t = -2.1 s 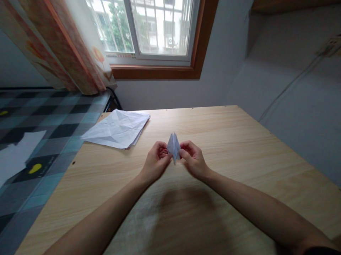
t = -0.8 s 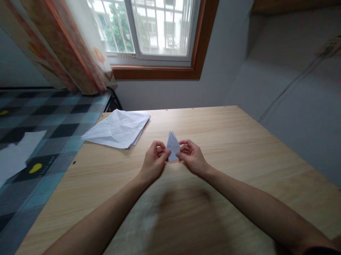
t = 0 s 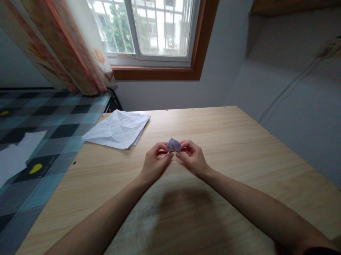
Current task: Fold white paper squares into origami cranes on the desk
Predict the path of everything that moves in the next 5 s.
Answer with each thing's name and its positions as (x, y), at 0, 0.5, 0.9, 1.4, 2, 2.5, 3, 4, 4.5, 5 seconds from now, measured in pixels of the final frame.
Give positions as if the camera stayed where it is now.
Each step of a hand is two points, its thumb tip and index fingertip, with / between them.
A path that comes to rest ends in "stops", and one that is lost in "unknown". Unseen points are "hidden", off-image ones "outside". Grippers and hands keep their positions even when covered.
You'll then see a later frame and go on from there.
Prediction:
white origami paper crane: (174, 145) (171, 149) (175, 155) (175, 157) (174, 157) (173, 155) (173, 154) (176, 155) (175, 153) (175, 151)
left hand: (173, 154)/(168, 154) (176, 156)/(172, 150) (177, 159)/(179, 148) (176, 157)/(179, 148) (174, 154)/(177, 148) (173, 154)/(176, 147) (172, 153)/(175, 147) (179, 160)/(175, 159) (177, 159)/(173, 160) (177, 156)/(174, 160)
right hand: (176, 154)/(180, 151) (178, 152)/(179, 151) (180, 152)/(182, 141) (184, 149)/(183, 143) (181, 150)/(183, 147) (180, 150)/(183, 149) (178, 152)/(181, 151) (176, 161)/(178, 157) (175, 160)/(179, 158) (176, 155)/(179, 154)

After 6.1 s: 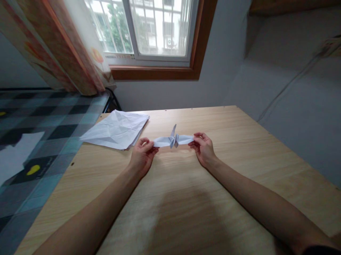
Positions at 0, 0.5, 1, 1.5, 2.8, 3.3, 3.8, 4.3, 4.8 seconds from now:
white origami paper crane: (174, 140) (174, 140) (179, 140) (189, 135) (216, 115) stops
creased white paper square: (116, 129) (116, 129) (116, 129) (116, 129) (116, 129) (114, 129) (172, 159) (177, 158) (177, 158)
left hand: (155, 143)/(147, 142) (156, 143)/(148, 142) (159, 145)/(151, 144) (159, 143)/(151, 143) (137, 143)/(131, 134) (135, 139)/(136, 140) (183, 164)/(182, 150) (181, 164)/(175, 143) (167, 166)/(163, 144)
right hand: (193, 138)/(196, 136) (194, 138)/(196, 136) (198, 137)/(196, 137) (205, 133)/(204, 131) (218, 129)/(231, 122) (219, 129)/(228, 123) (217, 129)/(223, 121) (176, 159)/(174, 143) (193, 149)/(190, 138)

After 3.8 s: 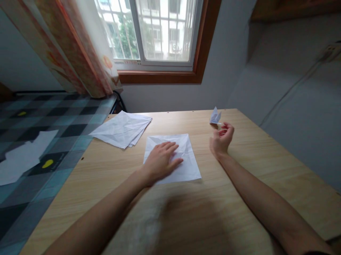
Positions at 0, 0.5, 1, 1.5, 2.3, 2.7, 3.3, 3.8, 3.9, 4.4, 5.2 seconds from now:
creased white paper square: (170, 157) (176, 157) (176, 157) (177, 156) (175, 146) (175, 147) (176, 146) (175, 146) (174, 146) (176, 142) (175, 148)
left hand: (182, 162)/(181, 150) (181, 163)/(175, 143) (167, 165)/(164, 144) (162, 170)/(167, 156) (147, 149)/(162, 154) (160, 156)/(161, 158) (161, 156)/(165, 146) (166, 159)/(171, 150) (165, 158)/(170, 150) (161, 156)/(150, 131) (160, 152)/(159, 142)
right hand: (216, 131)/(222, 124) (176, 158)/(174, 143) (193, 150)/(190, 139) (204, 155)/(193, 150) (194, 145)/(196, 153) (194, 148)/(195, 151) (193, 147)/(194, 139) (180, 163)/(177, 148) (183, 158)/(183, 144) (194, 149)/(203, 127) (200, 138)/(202, 131)

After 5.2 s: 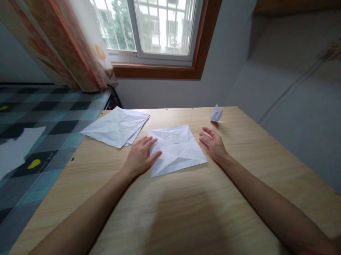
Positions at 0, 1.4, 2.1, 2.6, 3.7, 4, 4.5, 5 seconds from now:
creased white paper square: (175, 148) (174, 154) (175, 147) (174, 145) (173, 146) (168, 146) stops
left hand: (159, 152)/(157, 141) (153, 148)/(155, 132) (160, 159)/(161, 161) (155, 151)/(152, 131) (155, 152)/(160, 143) (172, 167)/(175, 158) (171, 164)/(170, 161) (170, 163)/(166, 162)
right hand: (201, 136)/(202, 129) (193, 155)/(196, 156) (194, 154)/(193, 153) (194, 148)/(196, 131) (187, 159)/(188, 142) (179, 164)/(182, 150) (185, 167)/(184, 167) (183, 166)/(184, 169)

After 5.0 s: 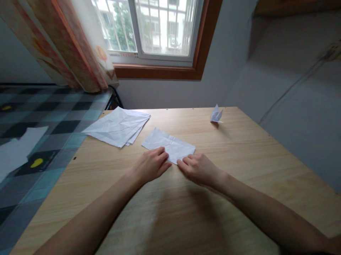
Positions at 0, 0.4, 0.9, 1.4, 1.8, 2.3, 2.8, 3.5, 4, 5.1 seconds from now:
creased white paper square: (169, 145) (165, 145) (164, 145) (164, 145) (163, 145) (163, 134) (170, 155) (169, 155) (167, 152) (175, 152)
left hand: (170, 163)/(166, 162) (168, 159)/(164, 162) (167, 159)/(172, 156) (168, 160)/(167, 159) (169, 160)/(167, 158) (158, 143)/(156, 146) (160, 153)/(161, 142) (168, 161)/(172, 150) (172, 171)/(173, 157) (168, 151)/(165, 160)
right hand: (183, 166)/(184, 168) (182, 159)/(179, 151) (183, 159)/(180, 158) (182, 161)/(181, 161) (182, 160)/(183, 162) (190, 151)/(186, 146) (184, 164)/(178, 162) (183, 160)/(177, 158) (186, 154)/(182, 155) (177, 157)/(180, 146)

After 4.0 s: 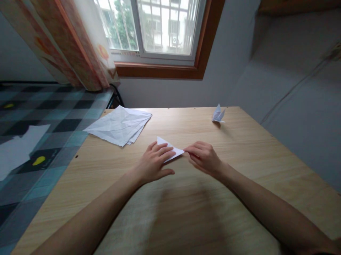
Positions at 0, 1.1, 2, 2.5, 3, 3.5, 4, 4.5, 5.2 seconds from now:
creased white paper square: (168, 151) (177, 151) (186, 147) (179, 154) (180, 155) (180, 156) (177, 157) (175, 157) (178, 152)
left hand: (174, 170)/(175, 156) (170, 150)/(167, 160) (171, 150)/(167, 143) unknown
right hand: (188, 154)/(184, 154) (179, 156)/(182, 146) (185, 146)/(190, 149) (177, 158)/(180, 148) (180, 156)/(181, 146) (185, 153)/(183, 140) (189, 154)/(179, 157) (180, 163)/(175, 149) (191, 157)/(184, 152)

